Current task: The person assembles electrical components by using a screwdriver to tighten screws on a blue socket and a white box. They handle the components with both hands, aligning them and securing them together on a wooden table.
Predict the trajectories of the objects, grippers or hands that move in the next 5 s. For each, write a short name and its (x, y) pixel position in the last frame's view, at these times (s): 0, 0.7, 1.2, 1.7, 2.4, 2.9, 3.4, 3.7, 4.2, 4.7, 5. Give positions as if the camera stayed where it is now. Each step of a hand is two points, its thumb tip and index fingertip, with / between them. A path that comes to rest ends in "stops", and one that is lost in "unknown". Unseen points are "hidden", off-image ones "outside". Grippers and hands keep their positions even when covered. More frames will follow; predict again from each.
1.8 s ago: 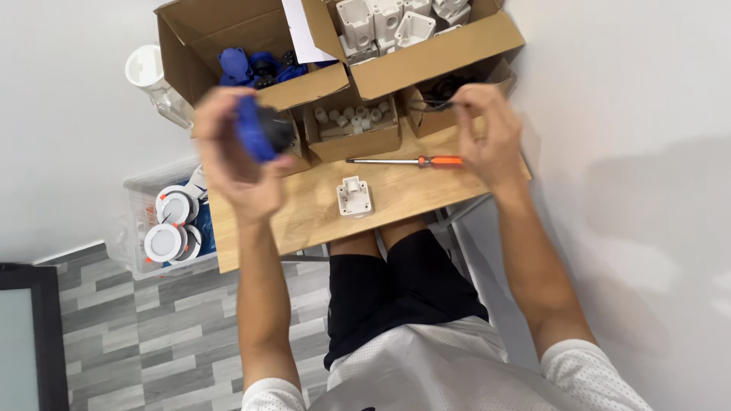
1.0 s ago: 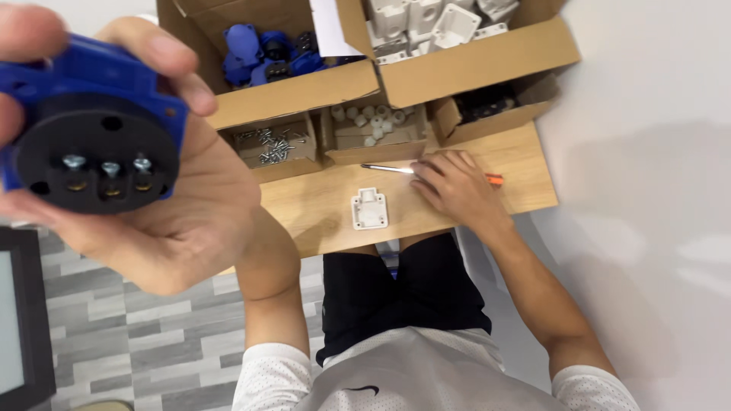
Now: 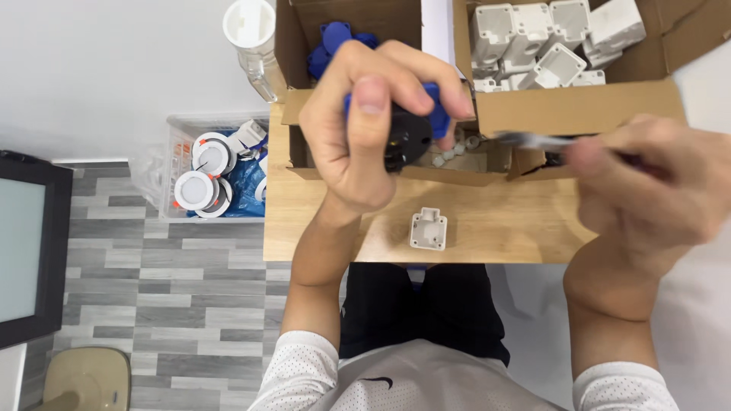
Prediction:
blue socket with hinged lid: (402, 126) (389, 106) (407, 114) (410, 96) (394, 75) (397, 94) (397, 72) (395, 64) (375, 66) (378, 82) (390, 83)
orange-handled screwdriver: (594, 148) (525, 130) (551, 129) (564, 114) (538, 91) (523, 120) (533, 100) (505, 113) (513, 99) (518, 121) (507, 121)
left hand: (373, 84)/(411, 106) (379, 58)/(415, 91) (404, 66)/(431, 103) (428, 50)/(449, 85) (382, 17)/(414, 51) (375, 38)/(420, 75) (403, 24)/(435, 69) (402, 20)/(431, 62) (366, 25)/(399, 48) (346, 29)/(394, 58) (366, 27)/(410, 61)
right hand: (595, 136)/(572, 145) (505, 121)/(512, 139) (550, 121)/(526, 125) (549, 94)/(528, 115) (546, 66)/(491, 86) (527, 97)/(488, 121) (545, 91)/(486, 102) (472, 100)/(470, 114) (501, 85)/(474, 81) (530, 95)/(478, 113) (530, 94)/(469, 118)

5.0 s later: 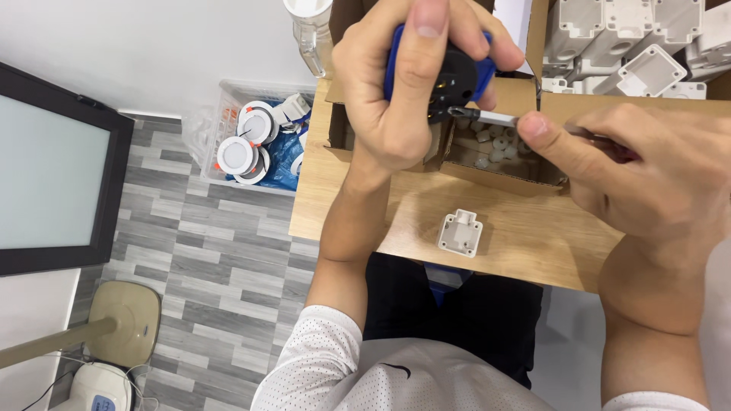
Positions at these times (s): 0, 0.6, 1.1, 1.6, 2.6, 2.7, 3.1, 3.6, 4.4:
blue socket with hinged lid: (443, 73) (445, 51) (461, 34) outside (575, 33) (579, 33) (593, 45) (603, 62) (584, 71)
orange-handled screwdriver: (573, 132) (553, 119) (568, 97) outside outside (730, 96) (717, 104) (684, 108) (705, 84)
left hand: (425, 4)/(471, 50) outside/(483, 42) outside/(498, 15) outside (571, 84)/outside (578, 75)/outside (577, 102)/outside (598, 35)/outside (592, 2)/(673, 11)
right hand: (605, 103)/(527, 122) (556, 90)/(504, 103) (563, 78)/(534, 60) (688, 63)/(683, 35) (600, 99)/(693, 31) (587, 97)/(678, 28) (570, 110)/(668, 25) (576, 113)/(634, 38) outside/(681, 56)

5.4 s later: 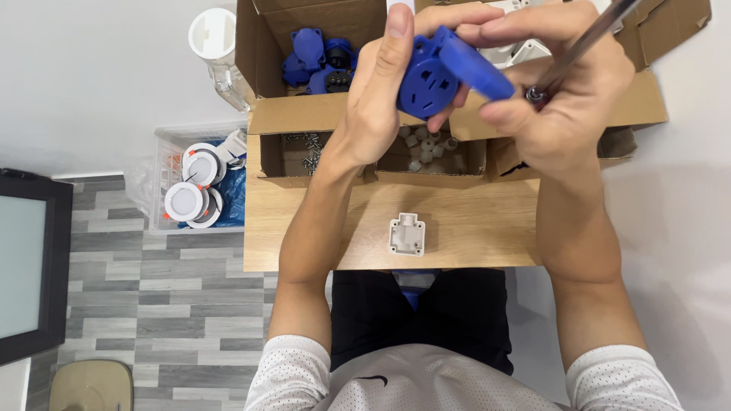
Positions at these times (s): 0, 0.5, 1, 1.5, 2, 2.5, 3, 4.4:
blue socket with hinged lid: (434, 78) (434, 84) (430, 88) (436, 89) (433, 88) (431, 91) (435, 74) (433, 57)
orange-handled screwdriver: (543, 89) (526, 98) (536, 92) (521, 81) (535, 83) (527, 97) (522, 104) (536, 85)
left hand: (398, 15)/(496, 14) (392, 31)/(487, 17) (385, 34)/(488, 28) (388, 48)/(486, 15) (378, 46)/(496, 20) (379, 42)/(484, 11) (417, 60)/outside (443, 79)/(434, 10)
right hand: (490, 105)/(495, 28) (419, 108)/(471, 44) (490, 134)/(500, 26) outside/(486, 50) (557, 71)/(521, 1) (418, 131)/(516, 21) (425, 110)/(494, 29) (467, 65)/(476, 22)

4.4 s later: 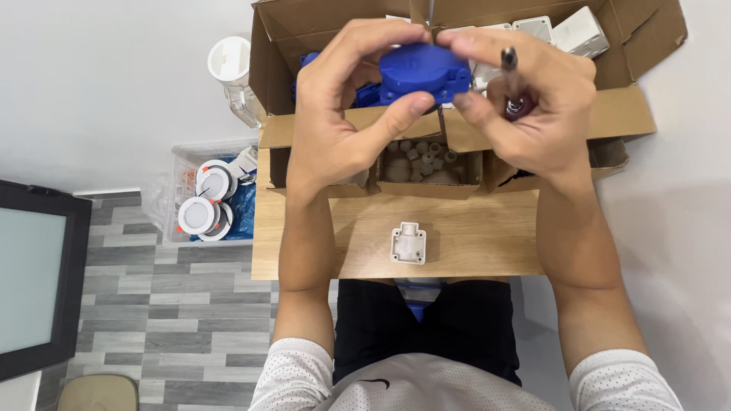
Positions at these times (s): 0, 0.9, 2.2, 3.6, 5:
blue socket with hinged lid: (423, 75) (405, 63) hidden hidden hidden
orange-handled screwdriver: (516, 98) (496, 100) (423, 223) (558, 120) (561, 144)
white plastic junction box: (409, 244) (409, 244) (407, 242) (485, 107) (472, 109)
left hand: (430, 94)/(421, 36) (403, 74)/(405, 20) (373, 45)/(359, 16) (449, 150)/(469, 68) (465, 167)/(446, 51)
right hand: (454, 82)/(460, 45) (436, 83)/(450, 44) (418, 267)/(389, 226) (535, 144)/(532, 4) (474, 144)/(529, 87)

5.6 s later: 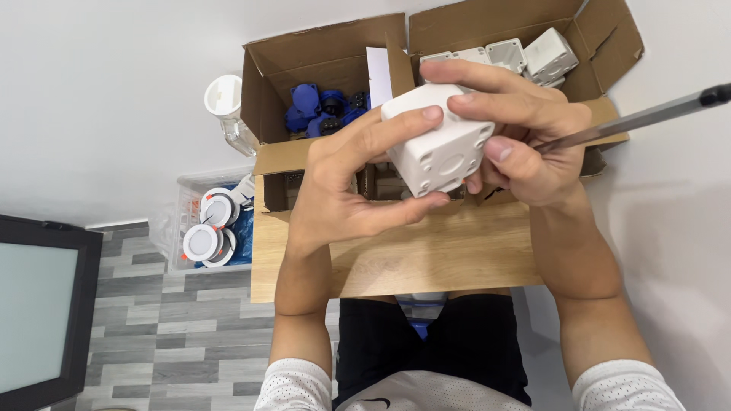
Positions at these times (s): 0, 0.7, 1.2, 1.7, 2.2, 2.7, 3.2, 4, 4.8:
orange-handled screwdriver: (551, 146) (548, 141) (544, 139) (542, 137) (541, 135) (544, 135) (542, 135) (535, 135) (532, 136)
right hand: (493, 138)/(459, 102) (494, 140)/(456, 115) (490, 144)/(456, 114) (489, 143)/(459, 109) (486, 137)/(457, 105) (486, 136)/(455, 105) (480, 137)/(453, 105) (471, 137)/(448, 105) (468, 142)/(445, 106)

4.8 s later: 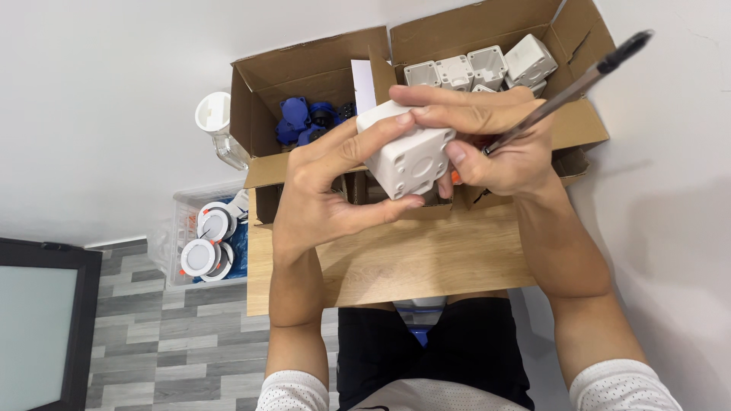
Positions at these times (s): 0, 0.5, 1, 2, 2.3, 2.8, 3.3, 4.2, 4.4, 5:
orange-handled screwdriver: (505, 139) (505, 138) (505, 137) (505, 129) (517, 125) (547, 111) (550, 103) (474, 84) (475, 90) (397, 257)
white plastic junction box: (405, 150) (405, 149) (404, 147) (402, 144) (405, 141) (404, 132) (392, 101) (432, 115) (432, 115) hidden
left hand: (424, 201)/(403, 121) (424, 200)/(404, 118) (423, 201)/(403, 116) (420, 192)/(402, 109) (419, 193)/(401, 111) (410, 192)/(383, 104) (413, 141)/(371, 111) (364, 91)/(337, 92) (333, 94)/(309, 101) unknown
right hand: (445, 147)/(421, 114) (447, 141)/(420, 116) (446, 141)/(419, 116) (445, 132)/(419, 108) (460, 128)/(419, 97) (491, 98)/(472, 93) (478, 110)/(459, 74) (449, 87)/(461, 100) (445, 92)/(464, 103) (401, 271)/(381, 263)

